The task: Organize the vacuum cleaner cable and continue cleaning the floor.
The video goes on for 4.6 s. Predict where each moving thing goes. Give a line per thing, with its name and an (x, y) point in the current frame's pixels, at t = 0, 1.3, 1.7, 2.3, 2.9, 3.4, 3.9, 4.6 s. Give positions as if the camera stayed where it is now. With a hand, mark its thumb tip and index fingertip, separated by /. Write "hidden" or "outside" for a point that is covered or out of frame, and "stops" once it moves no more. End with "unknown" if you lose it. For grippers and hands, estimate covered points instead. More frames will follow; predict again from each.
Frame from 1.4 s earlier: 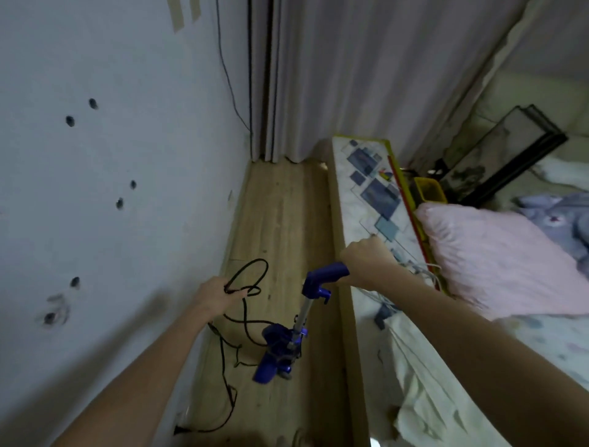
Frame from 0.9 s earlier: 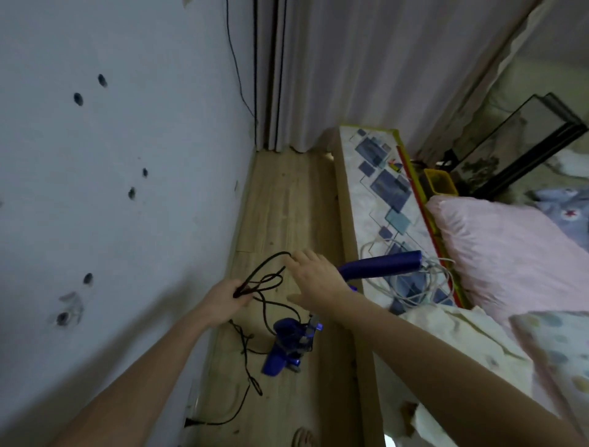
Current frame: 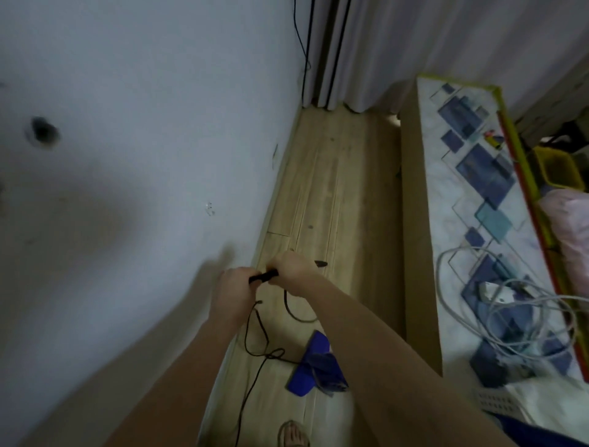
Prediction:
blue stick vacuum cleaner: (327, 371) outside outside outside hidden hidden hidden hidden
left hand: (258, 278)/(261, 286) outside outside outside unknown
right hand: (274, 273)/(275, 275) outside outside outside unknown

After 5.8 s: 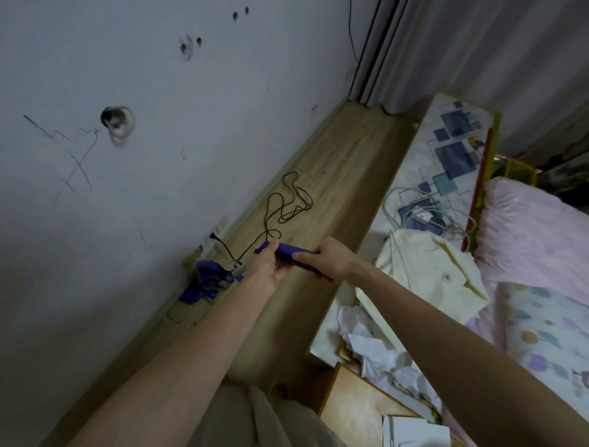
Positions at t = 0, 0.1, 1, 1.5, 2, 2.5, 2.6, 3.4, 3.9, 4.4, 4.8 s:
blue stick vacuum cleaner: (236, 271) (244, 271) (277, 244) (273, 236) (273, 248) (269, 246) (268, 245) (268, 253) (276, 274) (224, 290) (216, 310)
left hand: (281, 243)/(276, 248) (290, 241)/(284, 245) (323, 226)/(314, 230) (313, 221)/(307, 226) (316, 230)/(310, 234) (312, 227)/(303, 232) (309, 224)/(300, 230) (306, 239)/(300, 240) (316, 243)/(312, 246) (260, 262)/(256, 264) (260, 278)/(257, 280)
right hand: (293, 252)/(309, 269) (304, 249)/(319, 265) (337, 230)/(351, 249) (327, 224)/(337, 242) (324, 230)/(346, 252) (323, 230)/(342, 248) (320, 226)/(338, 244) (322, 242)/(339, 260) (338, 241)/(355, 259) (278, 264)/(298, 281) (276, 280)/(299, 300)

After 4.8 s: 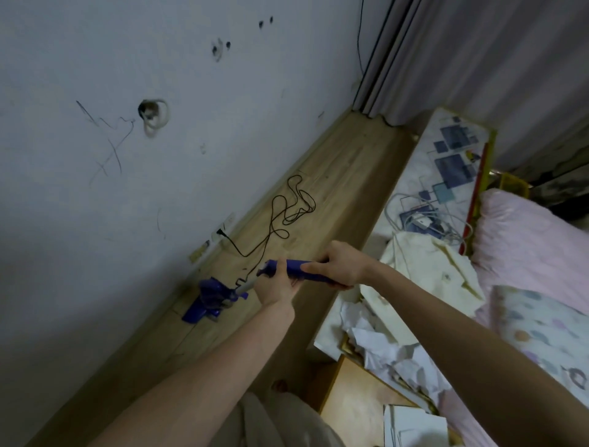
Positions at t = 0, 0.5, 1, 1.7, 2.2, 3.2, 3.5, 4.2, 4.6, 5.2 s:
blue stick vacuum cleaner: (243, 288) (233, 287) (247, 293) (240, 288) (239, 287) (125, 443) (118, 428) (118, 432) (119, 434) (99, 433)
left hand: (284, 261)/(279, 263) (275, 260)/(269, 265) (285, 267)/(281, 270) (279, 267)/(273, 271) (278, 262)/(276, 267) (206, 363)/(203, 363) (194, 370)/(193, 367) (184, 363)/(186, 365) (187, 370)/(187, 371) (172, 375)/(173, 377)
right hand: (300, 262)/(320, 281) (292, 264)/(307, 283) (304, 270)/(318, 290) (295, 275)/(307, 295) (291, 267)/(304, 287) (207, 398)/(232, 421) (193, 397)/(216, 420) (183, 395)/(208, 416) (186, 405)/(210, 422) (166, 407)/(191, 423)

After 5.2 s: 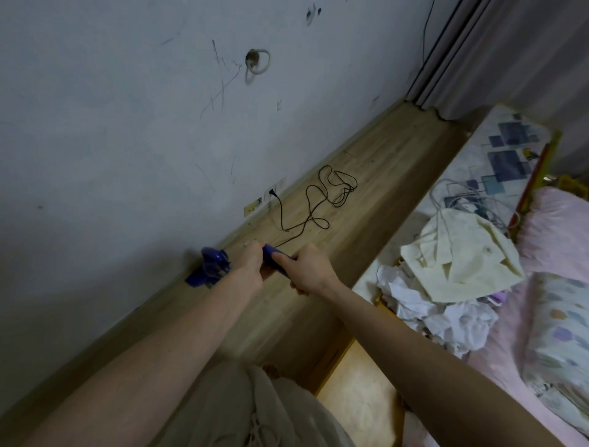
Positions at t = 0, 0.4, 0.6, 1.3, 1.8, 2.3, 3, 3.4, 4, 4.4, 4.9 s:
blue stick vacuum cleaner: (224, 265) (226, 265) (222, 264) (198, 301) (212, 294) (203, 305) (177, 323) (193, 329) (128, 361) (123, 341) (125, 352)
left hand: (269, 244)/(267, 249) (272, 246)/(269, 251) (269, 243)/(267, 249) (254, 271)/(251, 275) (263, 270)/(257, 274) (250, 287)/(248, 287) (227, 283)/(228, 286) (193, 307)/(202, 314) (177, 324)/(185, 332) (165, 318)/(170, 325) (173, 325)/(175, 333)
right hand: (275, 252)/(286, 272) (279, 252)/(291, 272) (276, 253)/(288, 274) (258, 288)/(274, 308) (268, 285)/(281, 304) (256, 305)/(269, 324) (232, 300)/(251, 323) (196, 326)/(216, 348) (177, 355)/(192, 377) (164, 351)/(175, 374) (172, 361)/(181, 386)

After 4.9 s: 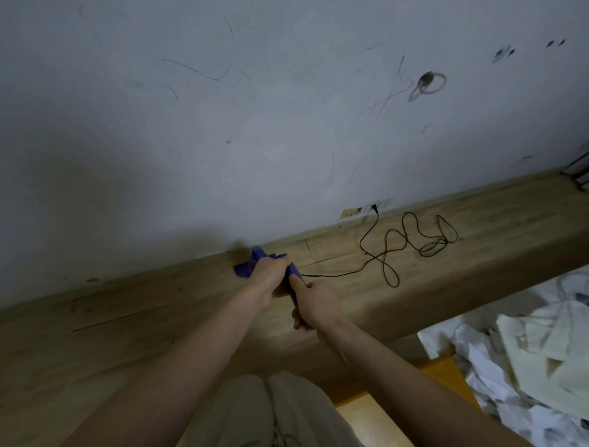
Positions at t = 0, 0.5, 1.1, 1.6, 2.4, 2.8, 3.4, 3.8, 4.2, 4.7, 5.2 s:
blue stick vacuum cleaner: (260, 255) (263, 258) (317, 261) (321, 246) (325, 247) (282, 285) (142, 361) (154, 335) (156, 344) (166, 329) (200, 331)
left hand: (290, 257)/(286, 266) (297, 258)/(295, 266) (356, 254)/(348, 262) (357, 246)/(350, 250) (353, 254)/(347, 258) (301, 285)/(300, 287) (173, 361)/(178, 360) (186, 334)/(190, 333) (181, 343)/(189, 348) (205, 330)/(207, 328) (228, 335)/(231, 339)
right hand: (294, 275)/(291, 297) (298, 277)/(298, 299) (366, 270)/(363, 291) (368, 256)/(367, 279) (363, 264)/(362, 294) (310, 307)/(311, 335) (157, 407)/(152, 439) (169, 370)/(163, 406) (163, 384)/(159, 419) (193, 358)/(188, 392) (218, 368)/(211, 399)

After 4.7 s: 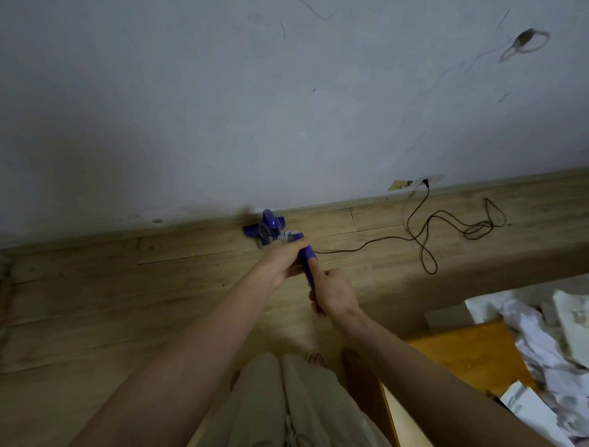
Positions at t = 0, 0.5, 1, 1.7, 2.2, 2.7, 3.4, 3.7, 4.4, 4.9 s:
blue stick vacuum cleaner: (283, 235) (311, 241) (315, 240) (342, 238) (354, 223) (382, 224) (385, 218) (377, 214) (340, 230) (287, 229)
left hand: (312, 242)/(308, 244) (331, 251)/(329, 256) (336, 235)/(330, 252) (363, 240)/(361, 252) (374, 226)/(372, 237) (400, 228)/(394, 241) (402, 224)/(393, 235) (391, 221)/(385, 231) (346, 235)/(343, 240) (303, 233)/(301, 242)
right hand: (313, 257)/(307, 284) (333, 268)/(324, 294) (345, 265)/(340, 291) (374, 261)/(367, 287) (384, 246)/(379, 270) (416, 244)/(409, 266) (418, 236)/(413, 259) (407, 235)/(402, 256) (366, 249)/(371, 274) (307, 251)/(304, 277)

